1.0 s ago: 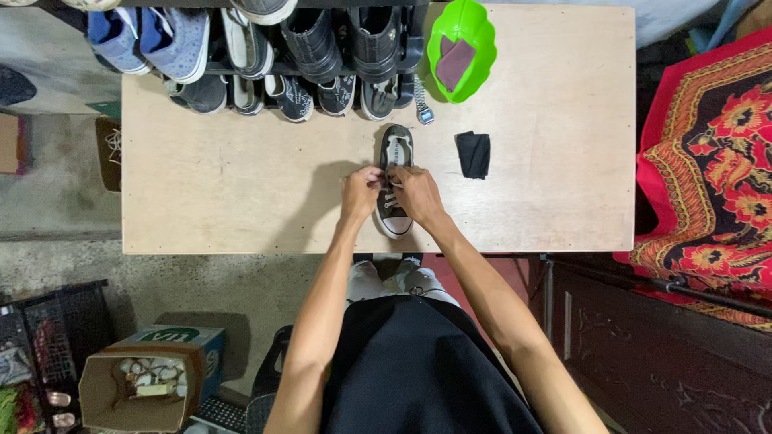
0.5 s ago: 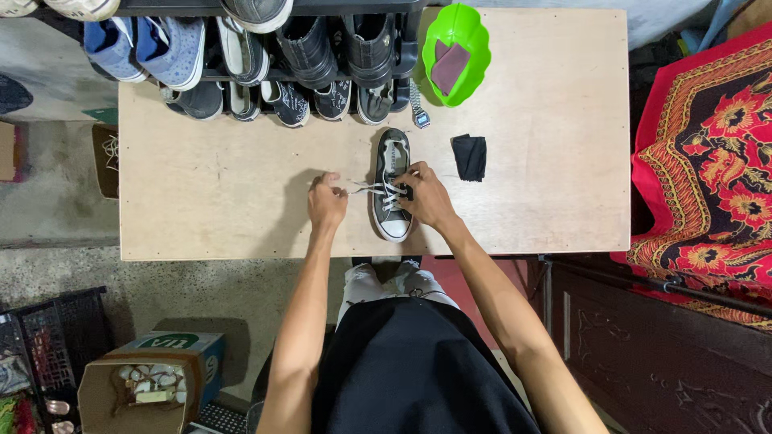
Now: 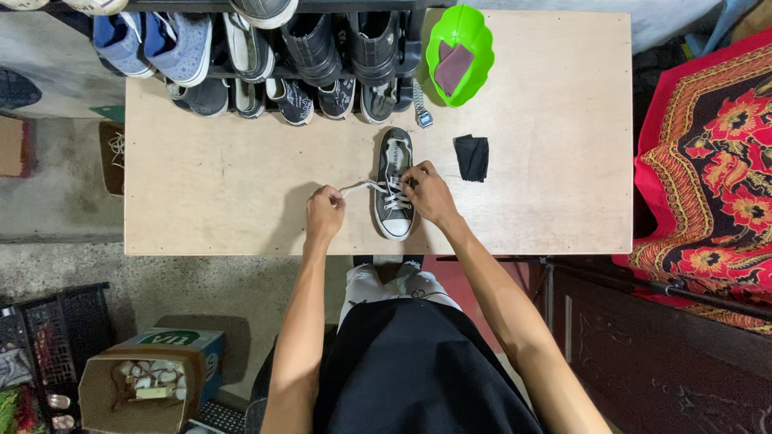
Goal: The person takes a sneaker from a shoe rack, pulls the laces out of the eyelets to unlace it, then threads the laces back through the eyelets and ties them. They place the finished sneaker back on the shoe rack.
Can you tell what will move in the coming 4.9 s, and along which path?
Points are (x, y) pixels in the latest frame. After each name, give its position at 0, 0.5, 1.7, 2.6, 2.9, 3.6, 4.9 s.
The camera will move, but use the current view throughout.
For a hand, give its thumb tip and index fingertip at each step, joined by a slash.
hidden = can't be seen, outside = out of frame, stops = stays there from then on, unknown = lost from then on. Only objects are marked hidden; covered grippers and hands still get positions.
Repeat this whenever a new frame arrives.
dark gray sneaker with white toe cap: (394, 184) (394, 184) (398, 181) (396, 182) (396, 182) (406, 200) (439, 89)
white shoelace: (390, 192) (400, 194) (413, 183) (399, 190) (396, 190) (398, 212) (417, 68)
left hand: (344, 200)/(342, 195) (404, 188)/(403, 186) (408, 182)/(417, 162) (364, 185)/(364, 181) (351, 176)/(346, 158) (394, 188)/(399, 189) (392, 157)/(378, 125)
right hand: (404, 188)/(405, 181) (407, 182)/(415, 174) (417, 187)/(416, 180) (453, 177)/(448, 183) (444, 177)/(441, 166) (430, 195)/(422, 163) (510, 117)/(505, 133)

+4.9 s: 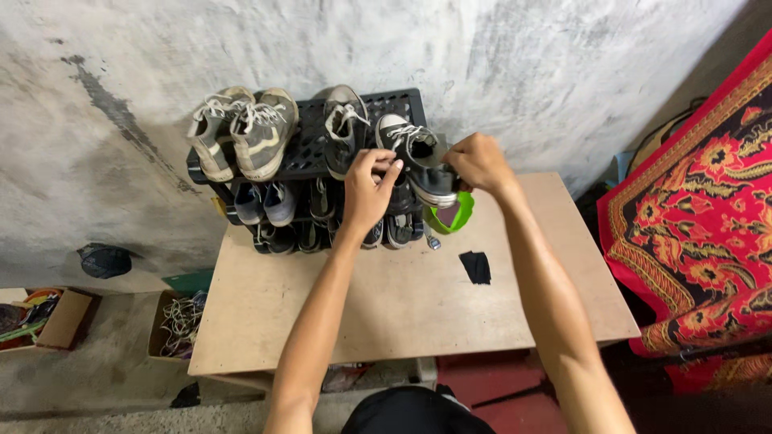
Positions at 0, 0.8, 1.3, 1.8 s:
dark gray sneaker with white toe cap: (416, 157) (391, 122) (361, 110) (361, 110)
white shoelace: (405, 133) (388, 106) (359, 80) hidden
left hand: (400, 162)/(393, 154) (387, 166)/(387, 141) (408, 174)/(405, 158) (403, 253)/(387, 225)
right hand: (449, 155)/(451, 167) (399, 126)/(410, 137) (412, 148)/(411, 147) (424, 253)/(431, 221)

